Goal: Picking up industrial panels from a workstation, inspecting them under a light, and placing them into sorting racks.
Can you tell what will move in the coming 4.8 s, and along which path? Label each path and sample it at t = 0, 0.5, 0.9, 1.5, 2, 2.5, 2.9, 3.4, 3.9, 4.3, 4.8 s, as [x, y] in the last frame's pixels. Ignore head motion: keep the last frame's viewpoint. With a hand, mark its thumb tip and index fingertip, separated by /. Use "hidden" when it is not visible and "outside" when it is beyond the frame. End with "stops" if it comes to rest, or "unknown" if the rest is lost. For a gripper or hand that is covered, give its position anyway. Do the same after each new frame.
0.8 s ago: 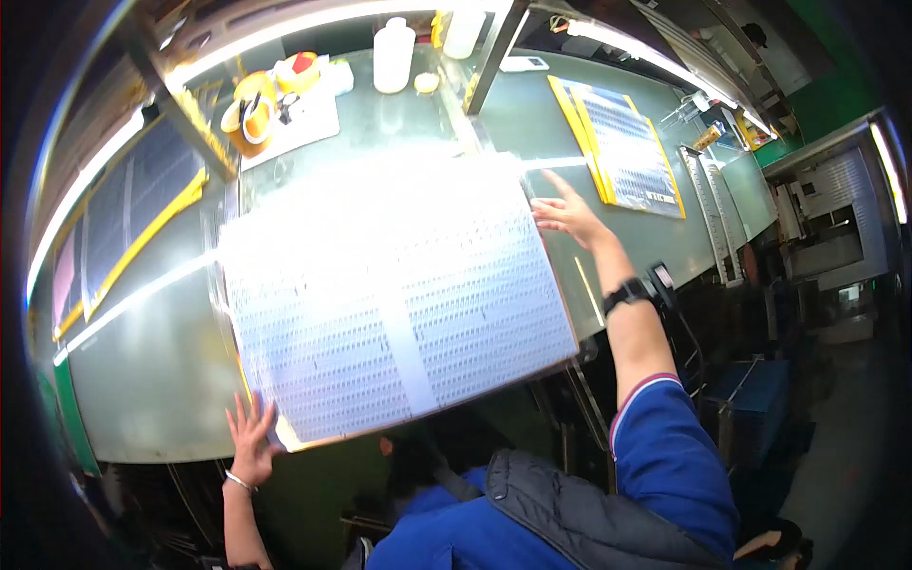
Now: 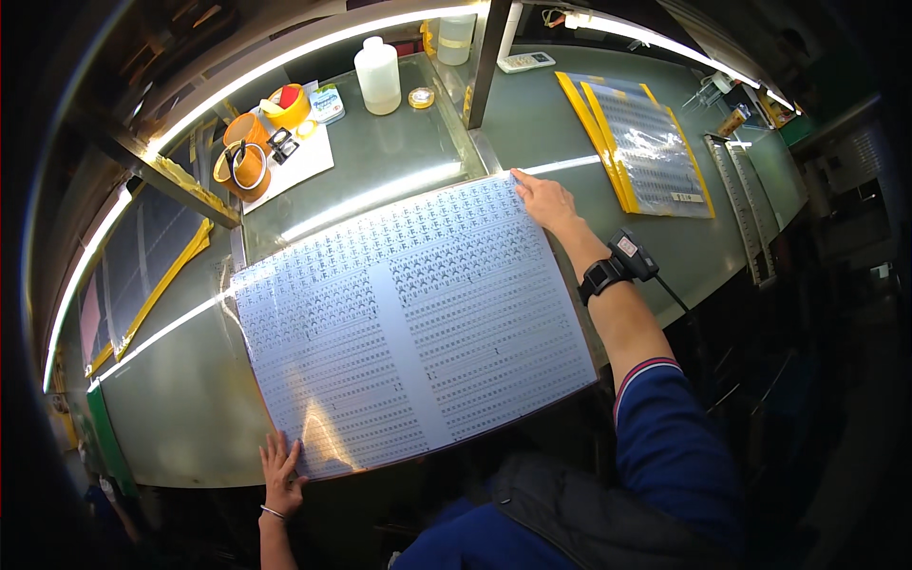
large pale blue patterned panel: [406, 325] [405, 325] [405, 323] [409, 335] [403, 327] [406, 325] [406, 321] [407, 322] [403, 323] [401, 337] [430, 455]
right hand: [519, 186]/[515, 170] [518, 184]/[514, 171] [516, 184]/[511, 172] [499, 206]/[511, 183] [516, 214]/[531, 178] [586, 389]/[599, 323] [581, 379]/[597, 326] [586, 376]/[596, 319] [533, 221]/[542, 192] [576, 380]/[591, 346] [630, 420]/[625, 419]

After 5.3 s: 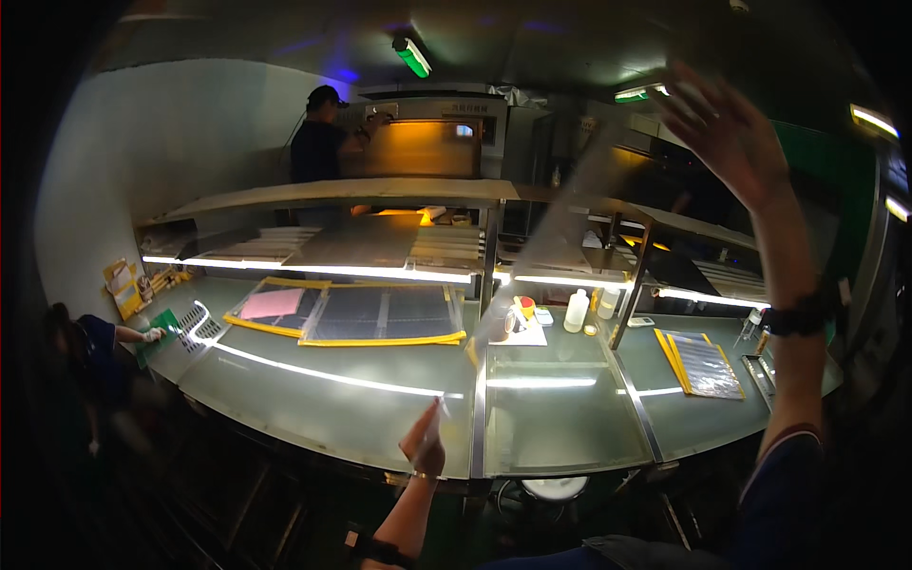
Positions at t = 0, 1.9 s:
left hand: [439, 416]/[433, 402] [457, 458]/[434, 444]
right hand: [737, 105]/[705, 89] [475, 247]/[469, 232]

